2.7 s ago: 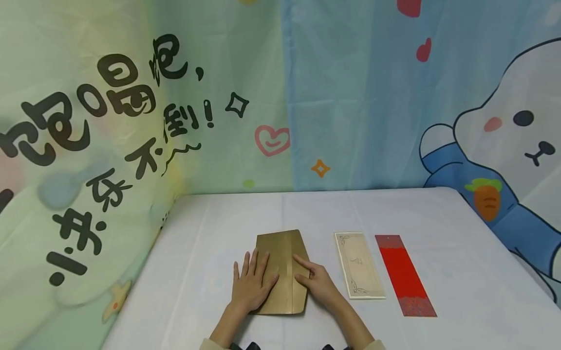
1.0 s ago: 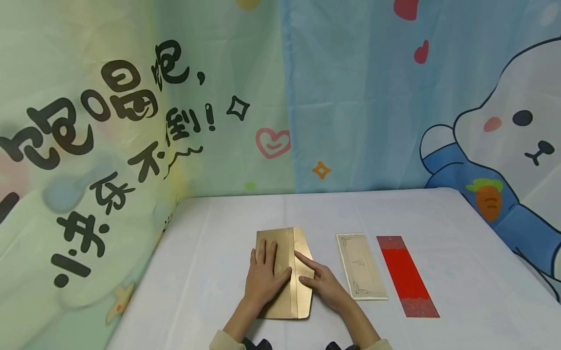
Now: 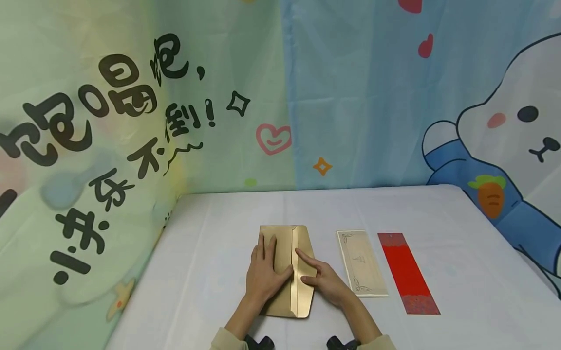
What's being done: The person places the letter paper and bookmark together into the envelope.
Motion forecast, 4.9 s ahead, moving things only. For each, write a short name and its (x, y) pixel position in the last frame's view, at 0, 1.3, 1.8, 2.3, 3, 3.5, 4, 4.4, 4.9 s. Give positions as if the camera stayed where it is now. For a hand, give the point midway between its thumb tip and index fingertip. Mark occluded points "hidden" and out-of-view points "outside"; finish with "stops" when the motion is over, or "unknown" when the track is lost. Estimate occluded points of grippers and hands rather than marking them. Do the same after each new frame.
cream letter paper: (362, 262) (362, 262) (362, 262) (362, 262) (362, 262) (362, 262) (362, 262) (360, 262) (341, 267)
right hand: (308, 261) (308, 260) (307, 261) (308, 260) (310, 261) (311, 265) (324, 253) (364, 248) (349, 255)

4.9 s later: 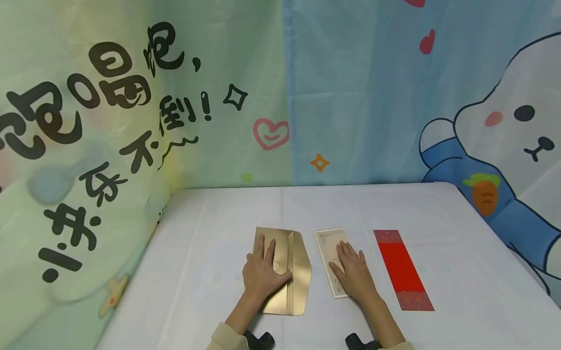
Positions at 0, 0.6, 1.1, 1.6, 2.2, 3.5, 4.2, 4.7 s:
cream letter paper: (337, 263) (337, 264) (337, 262) (335, 261) (338, 264) (311, 270) (309, 270) (303, 271)
right hand: (345, 252) (342, 252) (343, 253) (342, 254) (347, 250) (324, 259) (322, 259) (316, 260)

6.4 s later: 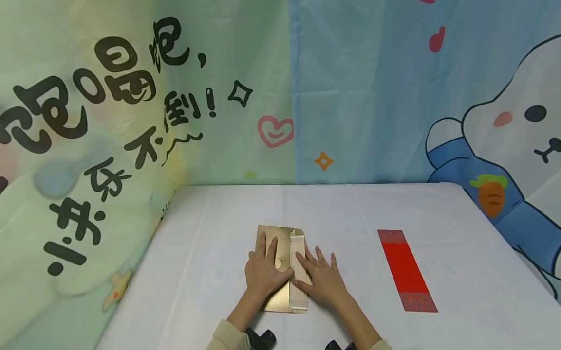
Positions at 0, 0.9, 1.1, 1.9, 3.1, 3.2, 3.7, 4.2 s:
right hand: (306, 263) (317, 264) (316, 264) (309, 264) (304, 263) stops

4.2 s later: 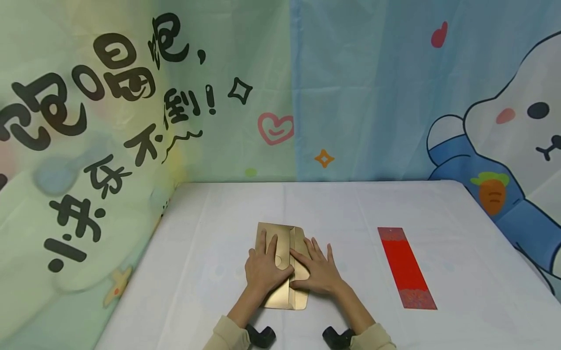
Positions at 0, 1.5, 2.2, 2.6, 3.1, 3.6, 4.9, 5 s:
red bookmark: (406, 266) (405, 267) (404, 266) (402, 264) (399, 262) (364, 251) (306, 267) (307, 266)
right hand: (302, 262) (401, 251) (401, 251) (401, 250) (406, 246) (378, 240) (322, 257) (322, 256)

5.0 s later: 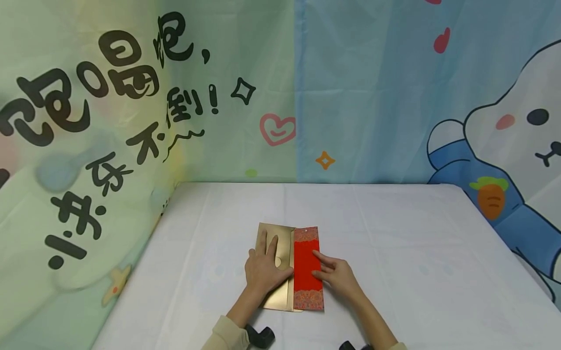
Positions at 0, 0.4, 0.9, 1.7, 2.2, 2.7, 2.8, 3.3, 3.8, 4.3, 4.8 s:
right hand: (322, 258) (323, 257) (322, 259) (319, 261) stops

